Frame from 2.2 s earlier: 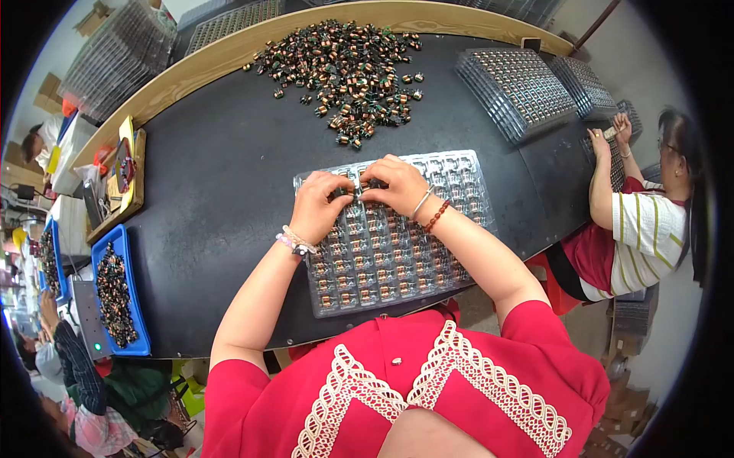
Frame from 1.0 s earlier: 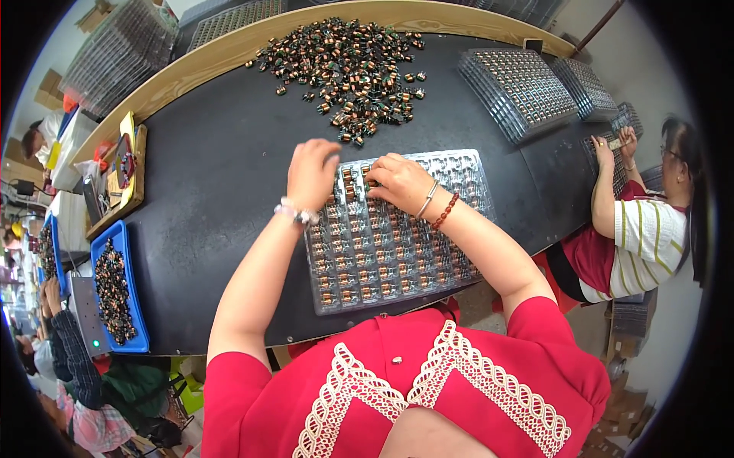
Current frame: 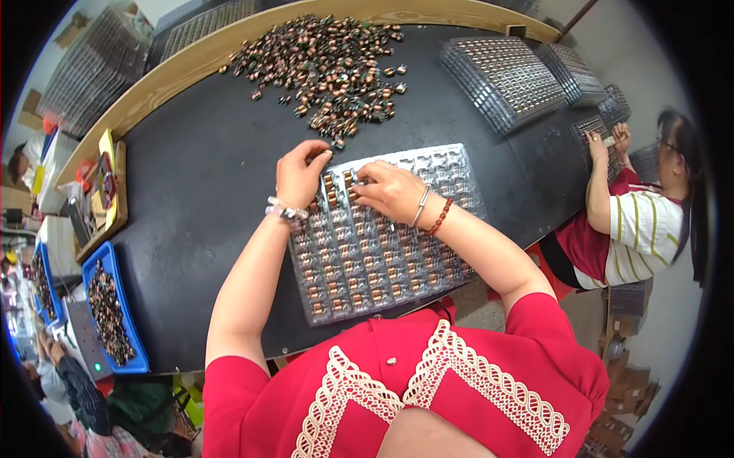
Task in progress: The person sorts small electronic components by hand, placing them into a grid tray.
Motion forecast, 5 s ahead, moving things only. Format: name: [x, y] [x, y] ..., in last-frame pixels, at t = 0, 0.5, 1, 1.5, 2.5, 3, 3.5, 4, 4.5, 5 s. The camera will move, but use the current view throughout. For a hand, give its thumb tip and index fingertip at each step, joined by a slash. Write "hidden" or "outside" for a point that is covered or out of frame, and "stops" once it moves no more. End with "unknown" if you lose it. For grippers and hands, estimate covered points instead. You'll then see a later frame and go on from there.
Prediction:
small copper coil component: [329, 152] [298, 158] [293, 230] [296, 229] [296, 229] [296, 229] [296, 229] [296, 229] [296, 229] hidden
small copper coil component: hidden [381, 110] [391, 161] [386, 166] [387, 170] [387, 172] [376, 206] stops
small copper coil component: hidden hidden hidden [318, 120] [318, 223] stops
small copper coil component: hidden hidden hidden hidden hidden [330, 144] [329, 135] [316, 142] [317, 161] [324, 185]
left hand: [325, 156]/[323, 147] [293, 163]/[291, 159] [291, 225]/[288, 220] [315, 126]/[312, 117] [312, 228]/[318, 219] [326, 154]/[328, 144] [328, 138]/[327, 131] [311, 144]/[311, 135] [312, 164]/[309, 154] [320, 190]/[318, 183]
right hand: [361, 200]/[358, 188] [387, 117]/[382, 106] [391, 165]/[387, 156] [389, 168]/[383, 160] [391, 176]/[394, 173] [394, 176]/[397, 170] [382, 213]/[383, 209] [384, 212]/[383, 202] [384, 211]/[384, 204] [377, 121]/[378, 108]

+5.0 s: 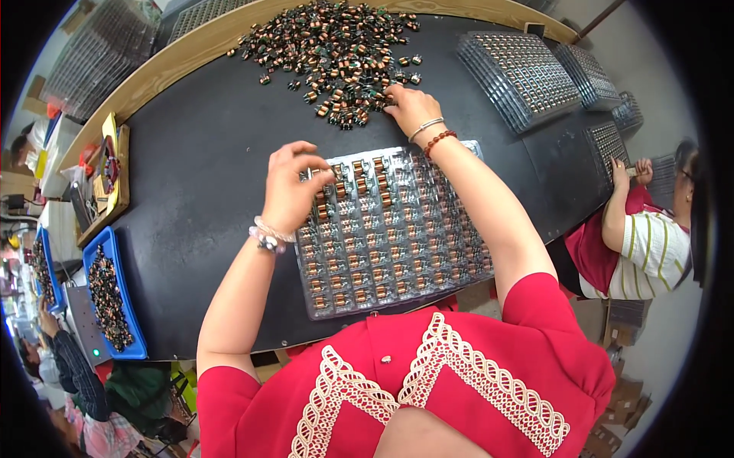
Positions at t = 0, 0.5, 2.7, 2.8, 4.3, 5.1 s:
small copper coil component: [331, 172] [341, 206] [340, 209] [340, 209] hidden hidden
small copper coil component: [388, 100] [378, 170] hidden hidden hidden hidden
small copper coil component: hidden hidden [319, 109] [323, 109] [326, 220] [328, 228]
left hand: [327, 176]/[325, 169] [336, 193]/[335, 190] [320, 121]/[316, 107] [323, 118]/[319, 103] [320, 231]/[321, 226] [322, 234]/[324, 227]
right hand: [388, 108]/[390, 95] [387, 182]/[378, 173] [380, 196]/[377, 185] [379, 197]/[378, 187] [383, 189]/[376, 178] [393, 190]/[391, 177]

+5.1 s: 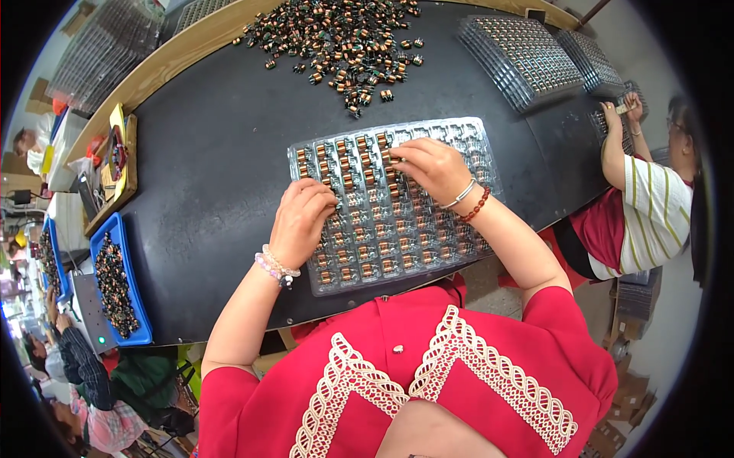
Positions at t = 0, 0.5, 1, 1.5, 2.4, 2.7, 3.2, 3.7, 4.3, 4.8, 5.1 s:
small copper coil component: [387, 94] [387, 94] [387, 94] [387, 94] [387, 94] [387, 94] [387, 94] [387, 94] [387, 94] [383, 95] [402, 167]
small copper coil component: [354, 111] [354, 111] [354, 111] [354, 111] [354, 111] [354, 111] [354, 111] [354, 111] [355, 110] [346, 117] [352, 175]
left hand: [329, 210]/[331, 202] [332, 211]/[333, 203] [340, 202]/[339, 166] unknown
right hand: [400, 166]/[398, 153] [377, 203]/[372, 189] [398, 174]/[386, 147] [395, 196]/[386, 158] [391, 160]/[390, 153] [393, 159]/[391, 154] [392, 159]/[388, 153] [395, 173]/[387, 149] [397, 125]/[395, 114] [384, 100]/[391, 97] [407, 178]/[404, 162]

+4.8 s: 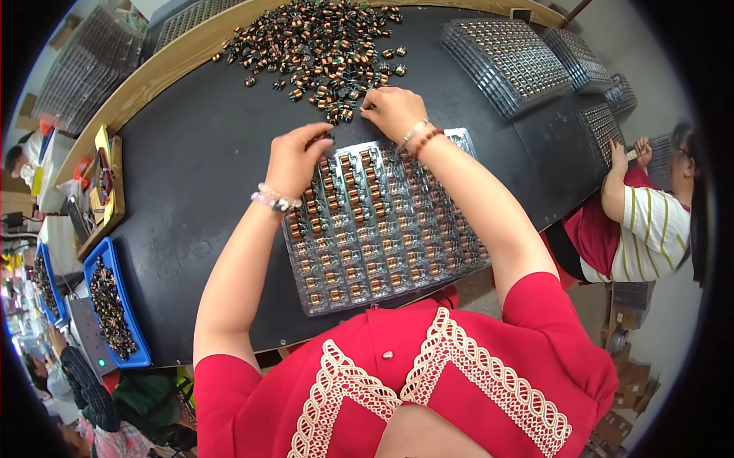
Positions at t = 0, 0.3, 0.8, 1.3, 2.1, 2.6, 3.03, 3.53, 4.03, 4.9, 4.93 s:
small copper coil component: [366, 109] [386, 186] [385, 227] [383, 226] hidden hidden hidden hidden hidden hidden hidden
small copper coil component: [328, 136] [335, 198] [344, 224] hidden hidden hidden hidden hidden hidden hidden hidden
small copper coil component: hidden hidden hidden [327, 117] [287, 201] [306, 243] [303, 248] [302, 252] hidden hidden hidden
small copper coil component: hidden hidden hidden hidden [353, 186] [360, 206] [363, 232] [364, 232] [354, 228] hidden hidden
small copper coil component: hidden hidden hidden hidden hidden hidden hidden [329, 120] [306, 114] [286, 203] [288, 211]
small copper coil component: hidden hidden hidden hidden hidden hidden hidden hidden hidden [378, 104] [379, 122]
left hand: [326, 141]/[328, 129] [327, 203]/[332, 192] [333, 235]/[342, 215] [330, 125]/[319, 119] [288, 208]/[287, 196] [300, 254]/[299, 248] [300, 258]/[302, 254] [323, 132]/[319, 124] [311, 122]/[308, 111] [281, 214]/[281, 202] [285, 219]/[285, 206]
right hand: [367, 113]/[374, 110] [391, 197]/[388, 180] [392, 233]/[388, 221] [378, 153]/[383, 145] [362, 190]/[354, 183] [370, 215]/[363, 202] [373, 235]/[368, 224] [382, 247]/[368, 234] [380, 246]/[371, 233] [383, 111]/[380, 105] [382, 126]/[378, 118]

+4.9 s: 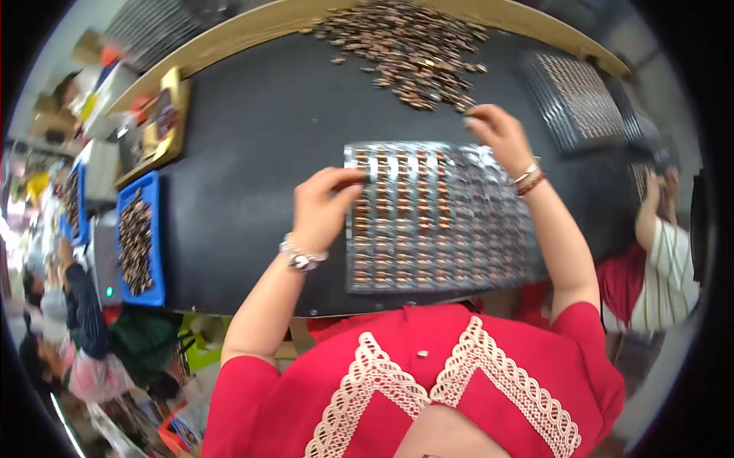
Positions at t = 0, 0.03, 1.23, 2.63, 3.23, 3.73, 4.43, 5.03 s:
small copper coil component: [468, 116] [465, 132] [440, 208] hidden hidden hidden hidden hidden
small copper coil component: hidden hidden [388, 74] [363, 235] [364, 228] hidden hidden hidden
handful of copper coil components: hidden hidden hidden hidden hidden [436, 100] [427, 145] [421, 184]
left hand: [358, 187]/[361, 176] [360, 193]/[363, 181] [384, 88]/[388, 72] [356, 236]/[355, 226] [360, 237]/[360, 212] [413, 120]/[409, 73] [421, 165]/[426, 125] [383, 185]/[381, 173]
right hand: [471, 123]/[469, 117] [468, 136]/[465, 128] [444, 223]/[444, 217] [479, 138]/[473, 128] [451, 195]/[444, 183] [465, 99]/[471, 83] [428, 157]/[418, 128] [464, 204]/[456, 179]

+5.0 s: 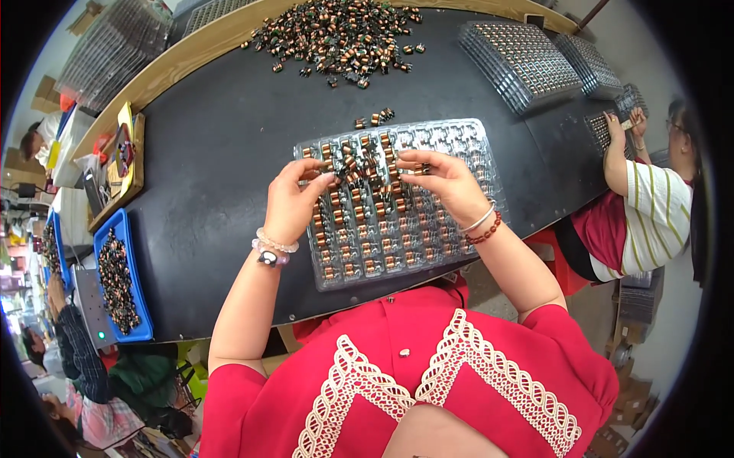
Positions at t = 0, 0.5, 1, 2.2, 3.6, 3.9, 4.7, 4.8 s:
left hand: [327, 179]/[323, 169] [338, 232]/[329, 216] [348, 245]/[343, 225] [338, 208]/[340, 192] [372, 210]/[376, 200] [360, 219]/[359, 210] [358, 198]/[356, 192] [345, 183]/[340, 173]
right hand: [409, 178]/[397, 156] [400, 183]/[393, 170] [398, 188]/[391, 175] [402, 191]/[403, 181] [409, 230]/[406, 215] [392, 200]/[385, 180] [400, 206]/[394, 192] [399, 205]/[394, 191]

